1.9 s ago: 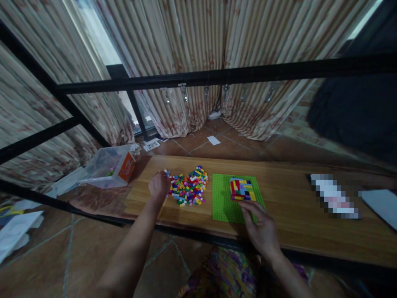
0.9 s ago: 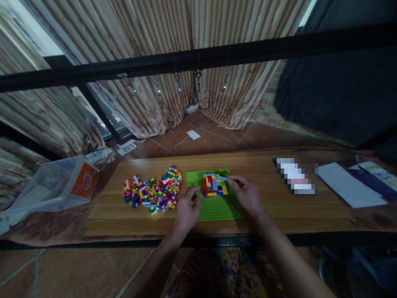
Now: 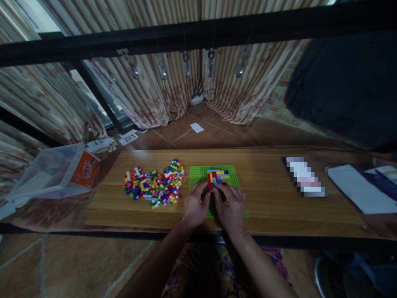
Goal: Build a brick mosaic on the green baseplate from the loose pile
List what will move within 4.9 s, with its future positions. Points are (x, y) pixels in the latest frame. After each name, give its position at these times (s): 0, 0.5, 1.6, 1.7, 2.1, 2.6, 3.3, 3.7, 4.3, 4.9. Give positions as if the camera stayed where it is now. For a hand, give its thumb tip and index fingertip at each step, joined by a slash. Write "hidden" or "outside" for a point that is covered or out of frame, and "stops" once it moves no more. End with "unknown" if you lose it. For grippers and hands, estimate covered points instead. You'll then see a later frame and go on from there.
left hand: (208, 194)/(210, 184) (207, 195)/(210, 184) (162, 209)/(163, 200) (153, 215)/(153, 206) (149, 212)/(152, 203) (148, 204)/(153, 198) (148, 203)/(149, 199) (153, 212)/(153, 207) (156, 208)/(157, 201) (156, 206)/(156, 201)
right hand: (217, 189)/(215, 186) (214, 190)/(212, 186) (228, 217)/(224, 211) (225, 220)/(221, 213) (221, 222)/(218, 216) (221, 219)/(217, 215) (209, 220)/(205, 215) (173, 208)/(169, 203) (180, 203)/(177, 201) (188, 211)/(183, 209)

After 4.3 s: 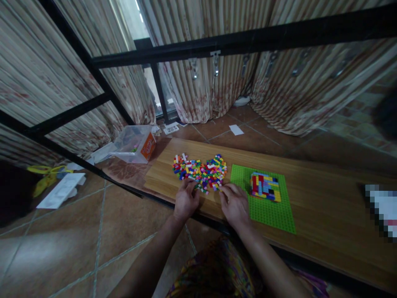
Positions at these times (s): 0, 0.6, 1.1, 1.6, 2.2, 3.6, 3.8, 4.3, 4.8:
small white brick: hidden hidden (221, 189) (235, 195) (271, 190) (256, 181) (255, 181) (259, 184) (258, 185)
left hand: (198, 190)/(199, 184) (199, 188)/(199, 184) (223, 190)/(221, 188) (236, 195)/(236, 199) (247, 196)/(245, 191) (251, 197)/(259, 187) (250, 197)/(257, 187) (250, 197)/(256, 185) (249, 197)/(253, 187)
right hand: (222, 192)/(217, 189) (230, 201)/(225, 198) (233, 195)/(227, 188) (241, 200)/(235, 196) (273, 193)/(268, 188) (259, 186)/(251, 185) (259, 187)/(252, 187) (261, 187)/(257, 183) (260, 187)/(256, 189)

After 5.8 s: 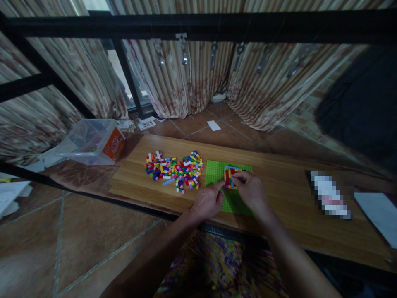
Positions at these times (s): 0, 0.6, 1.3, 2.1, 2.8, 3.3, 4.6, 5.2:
left hand: (223, 193)/(227, 183) (223, 194)/(227, 184) (182, 194)/(181, 190) (167, 195)/(169, 187) (164, 172)/(162, 166) (165, 162)/(169, 160) (226, 186)/(229, 184) (226, 189)/(231, 185)
right hand: (234, 178)/(232, 179) (234, 177)/(230, 180) (221, 203)/(217, 204) (178, 199)/(175, 199) (189, 200)/(185, 199) (189, 200)/(184, 197) (249, 221)/(244, 215) (256, 185)/(249, 180)

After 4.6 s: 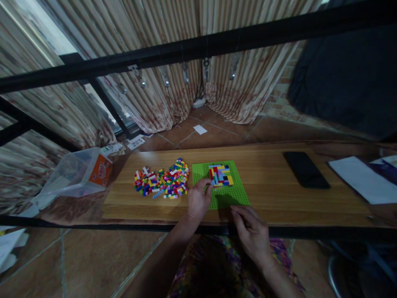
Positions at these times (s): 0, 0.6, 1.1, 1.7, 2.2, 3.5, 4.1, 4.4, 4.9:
long light blue brick: (158, 195) (158, 195) (158, 195) (158, 195) (158, 195) hidden (226, 184) (232, 182) hidden
left hand: (211, 186)/(213, 183) (212, 188)/(216, 184) (213, 186)/(215, 186) (193, 186)/(198, 175) (175, 200)/(179, 190) (165, 203)/(167, 200) (222, 189)/(224, 186) (231, 186)/(233, 184) (239, 187)/(239, 185)
right hand: (235, 214)/(230, 209) (235, 178)/(230, 175) (219, 166)/(215, 166) (237, 181)/(232, 178) (242, 199)/(243, 190) (235, 196)/(242, 184) (247, 197)/(246, 189) (248, 197)/(245, 190) (248, 198)/(244, 193)

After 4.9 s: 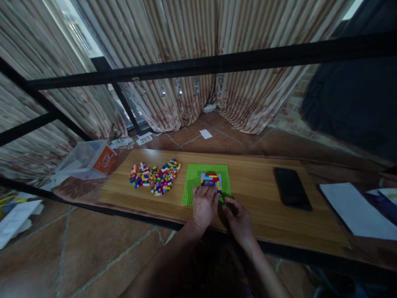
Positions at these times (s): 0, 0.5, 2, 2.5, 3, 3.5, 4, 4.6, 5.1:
long white brick: hidden hidden hidden hidden hidden hidden (143, 161) (195, 183) (206, 186)
left hand: (218, 194)/(219, 192) (217, 191)/(219, 193) (200, 205)/(204, 195) (135, 190)/(135, 186) (134, 180)/(135, 174) (145, 166)/(145, 165) (144, 165)/(145, 161) (196, 189)/(199, 180) (207, 190)/(207, 186)
right hand: (224, 206)/(224, 200) (224, 207)/(223, 201) (217, 181)/(221, 180) (209, 185)/(216, 186) (211, 190)/(215, 189) (210, 188)/(212, 187) stops

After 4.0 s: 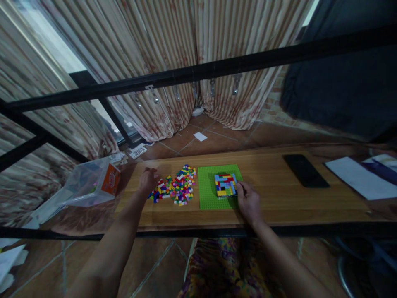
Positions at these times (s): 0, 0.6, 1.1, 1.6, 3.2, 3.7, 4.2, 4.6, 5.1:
pile of loose colorful bricks: (175, 186) (175, 186) (175, 186) (175, 186) (175, 186) (176, 188) (178, 188) (179, 191) (179, 194)
long white brick: (155, 172) (220, 183) (231, 184) (231, 185) (231, 189) stops
left hand: (158, 176)/(157, 172) (223, 189)/(223, 180) (234, 188)/(232, 184) (230, 186)/(232, 180) (137, 200)/(137, 193) (153, 181)/(154, 176) (160, 184)/(161, 178) stops

